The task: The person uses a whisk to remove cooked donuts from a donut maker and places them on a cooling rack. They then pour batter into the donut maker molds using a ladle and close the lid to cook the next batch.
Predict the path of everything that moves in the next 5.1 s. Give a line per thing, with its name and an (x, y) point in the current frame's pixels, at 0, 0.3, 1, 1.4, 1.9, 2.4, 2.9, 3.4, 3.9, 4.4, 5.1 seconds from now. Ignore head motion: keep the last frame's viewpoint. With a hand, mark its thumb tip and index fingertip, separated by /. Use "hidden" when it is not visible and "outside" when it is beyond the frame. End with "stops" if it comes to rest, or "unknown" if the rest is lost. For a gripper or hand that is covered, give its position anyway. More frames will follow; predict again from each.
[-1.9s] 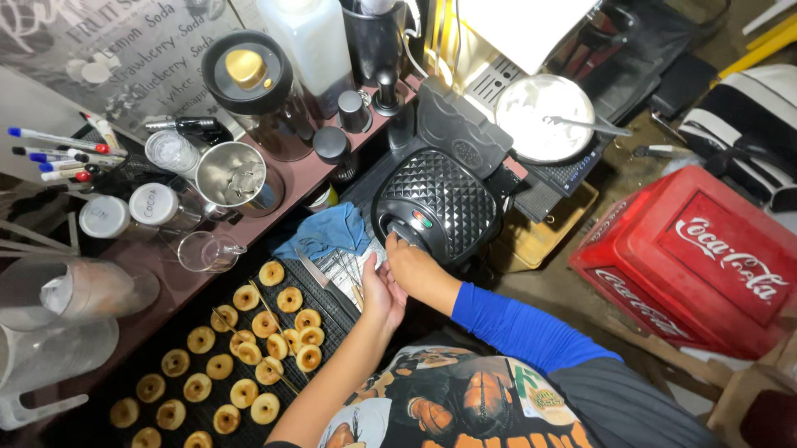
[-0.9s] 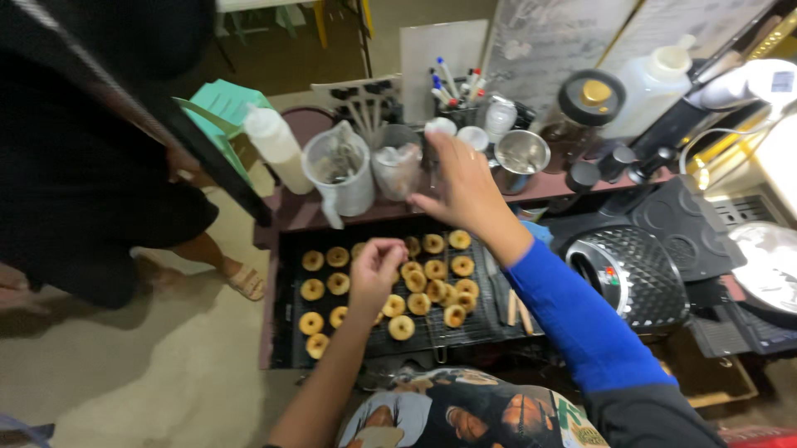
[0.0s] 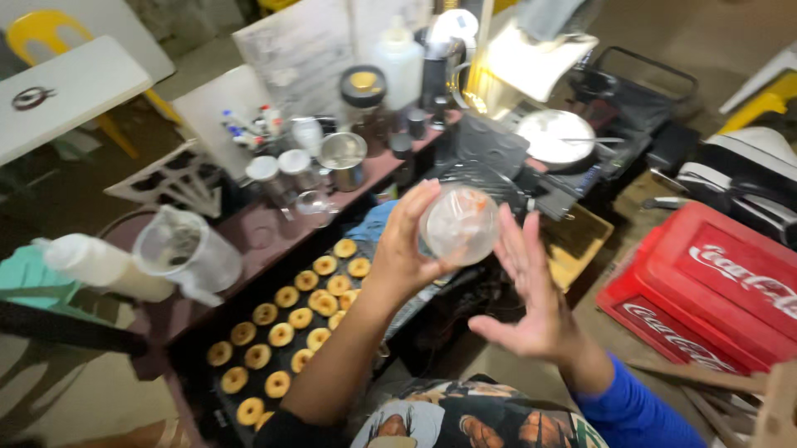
clear plastic cup: (460, 225) (523, 197) (572, 210) (508, 234) (470, 276) (451, 315) (438, 328) (361, 404) (322, 372) (333, 317) (398, 299)
clear plastic bag: (460, 224) (520, 198) (567, 214) (505, 236) (470, 278) (451, 317) (439, 329) (363, 404) (323, 371) (336, 319) (400, 305)
left hand: (463, 251)/(432, 186) (559, 237)/(519, 161) (635, 248)/(584, 169) (588, 283)/(523, 207) (550, 326)/(480, 256) (531, 365)/(459, 299) (513, 376)/(440, 317) (417, 435)/(335, 410) (364, 412)/(282, 382) (369, 332)/(301, 301) (437, 304)/(371, 281)
right hand: (479, 323)/(530, 228) (565, 331)/(567, 332) (697, 265)/(726, 210) (650, 305)/(661, 260) (606, 333)/(597, 297) (595, 353)/(580, 327) (575, 397)/(572, 375) (470, 352)/(473, 344) (372, 231)/(377, 219) (373, 216)/(377, 217) (406, 279)/(400, 268)

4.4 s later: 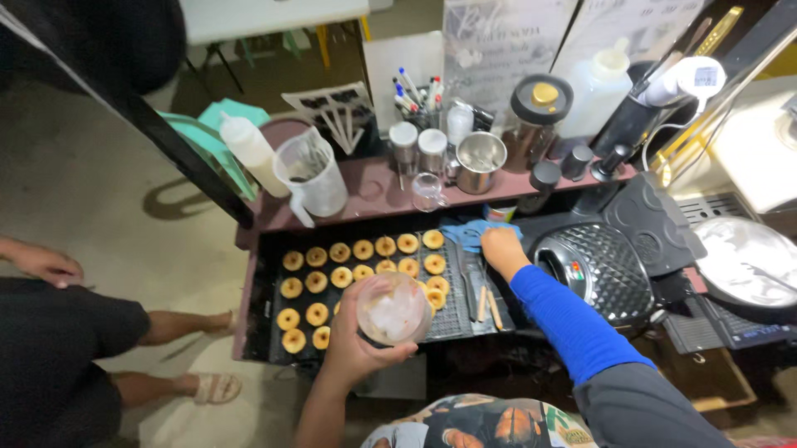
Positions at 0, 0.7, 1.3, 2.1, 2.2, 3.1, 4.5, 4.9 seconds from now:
clear plastic cup: (392, 310) (463, 335) (392, 344) (360, 318) (371, 317) (500, 303) stops
clear plastic bag: (394, 312) (466, 339) (393, 346) (356, 320) (368, 319) (515, 302) (505, 288) (507, 277)
blue cloth: (476, 234) (481, 250) stops
wood-handled metal tongs: (486, 299) (474, 296) (472, 294) (457, 261) (458, 258) (447, 244) stops
left hand: (412, 350)/(376, 283) (489, 372)/(443, 307) (420, 370)/(373, 315) (375, 347)/(344, 290) (384, 348)/(357, 291) (516, 328)/(492, 282) (502, 310)/(476, 288) (472, 298)/(483, 287)
right hand: (484, 237)/(487, 239) (476, 312)/(477, 297) (479, 310)/(483, 282) (462, 302)/(473, 292) (462, 294)/(471, 286) (546, 305)/(548, 295) (528, 265)/(525, 264) (556, 268)/(551, 266)

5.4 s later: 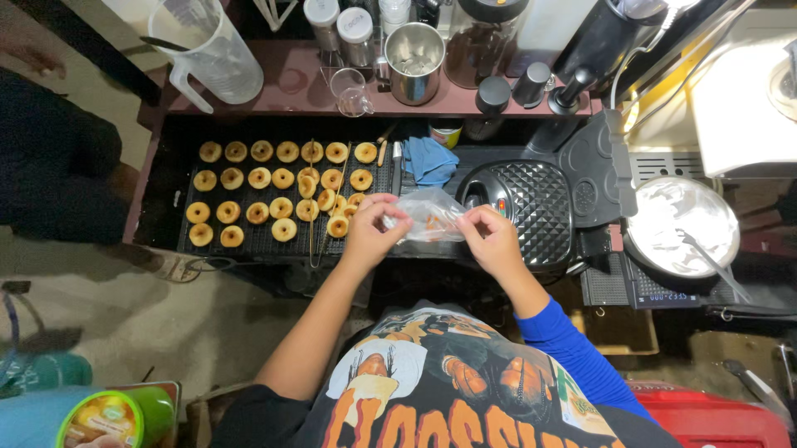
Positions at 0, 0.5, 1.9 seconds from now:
clear plastic cup: (427, 225) (423, 222) (443, 204)
clear plastic bag: (430, 215) (425, 219) (443, 202)
left hand: (408, 225)/(402, 220) (418, 248)/(411, 194) (435, 243)/(425, 163)
right hand: (461, 223)/(464, 228) (460, 212)/(459, 199) (506, 227)/(523, 199)

